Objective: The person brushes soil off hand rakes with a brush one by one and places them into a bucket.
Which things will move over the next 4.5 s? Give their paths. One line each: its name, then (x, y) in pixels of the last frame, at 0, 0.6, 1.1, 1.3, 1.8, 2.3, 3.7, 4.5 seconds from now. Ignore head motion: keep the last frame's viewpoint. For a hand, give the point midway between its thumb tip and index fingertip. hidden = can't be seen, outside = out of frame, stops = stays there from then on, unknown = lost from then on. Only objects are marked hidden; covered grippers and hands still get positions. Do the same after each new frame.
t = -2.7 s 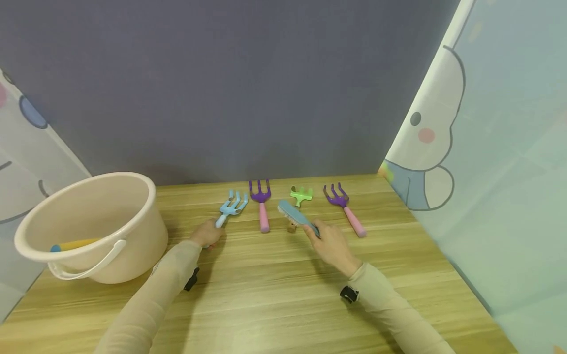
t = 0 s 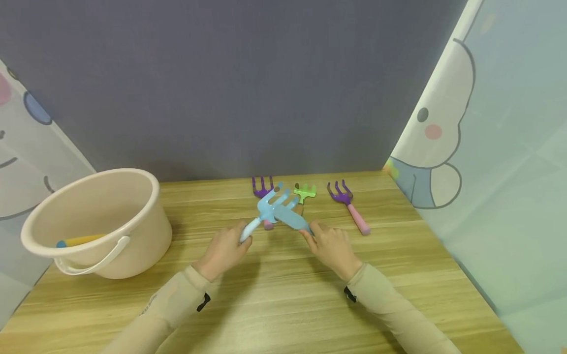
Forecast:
right hand: (309, 238) (303, 243) (306, 237) (303, 238) (296, 244) (292, 242) (302, 232) (295, 234)

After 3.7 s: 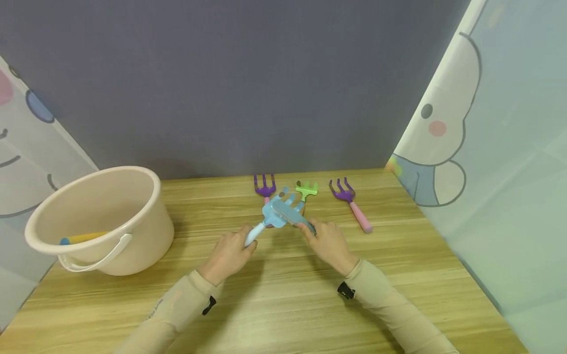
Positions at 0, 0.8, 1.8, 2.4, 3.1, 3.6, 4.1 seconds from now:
blue scrub brush: (293, 216) (290, 221) (295, 209) (292, 204) (287, 206) (279, 216) (279, 218)
right hand: (302, 230) (295, 232) (307, 227) (304, 220) (294, 225) (287, 232) (286, 233)

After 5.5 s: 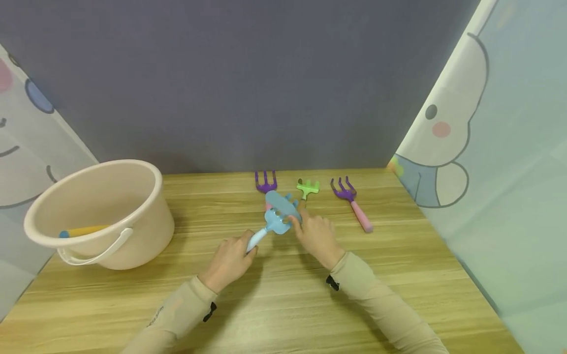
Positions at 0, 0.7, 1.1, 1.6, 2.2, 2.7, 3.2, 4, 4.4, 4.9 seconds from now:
light blue hand rake: (264, 231) (263, 230) (264, 229) (265, 228) (265, 229) (263, 226) (264, 228) (256, 227) (250, 221) (239, 213)
blue scrub brush: (286, 208) (276, 218) (279, 217) (283, 213) (286, 209) (275, 218) (278, 215) (309, 189) (326, 186) (327, 189)
left hand: (252, 248) (252, 248) (252, 249) (253, 248) (252, 248) (251, 244) (252, 246) (246, 246) (245, 246) (230, 232)
right hand: (294, 219) (284, 233) (284, 229) (290, 227) (295, 227) (280, 231) (283, 227) (315, 202) (331, 201) (332, 205)

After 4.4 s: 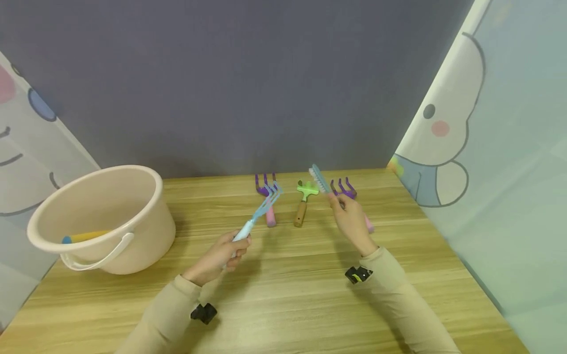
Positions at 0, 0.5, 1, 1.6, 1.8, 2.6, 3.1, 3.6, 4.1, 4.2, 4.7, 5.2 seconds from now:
light blue hand rake: (251, 223) (239, 215) (236, 214) (262, 216) (266, 218) (263, 216) (255, 217) (244, 228) (247, 243) (251, 242) (237, 215) (201, 210)
blue scrub brush: (325, 187) (326, 190) (322, 192) (288, 198) (283, 197) (279, 198) (302, 188) (322, 186) stops
left hand: (246, 248) (231, 234) (226, 232) (250, 236) (253, 237) (255, 232) (244, 236) (231, 258) (233, 272) (238, 270) (233, 242) (182, 232)
right hand: (330, 202) (332, 206) (328, 206) (298, 213) (293, 213) (287, 216) (308, 207) (326, 204) stops

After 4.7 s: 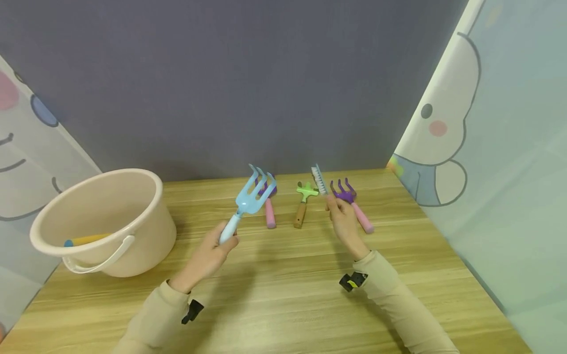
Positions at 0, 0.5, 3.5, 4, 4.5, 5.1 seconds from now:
light blue hand rake: (237, 216) (201, 211) hidden hidden (120, 221) (120, 221)
left hand: (234, 243) (183, 234) unknown

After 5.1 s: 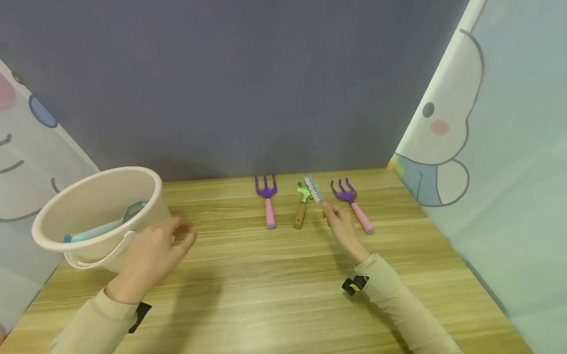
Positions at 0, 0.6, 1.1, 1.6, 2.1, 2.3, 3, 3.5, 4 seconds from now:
left hand: (185, 231) (244, 222) (272, 217) (269, 211) (262, 209) (260, 212) (259, 207) (256, 210) (255, 221)

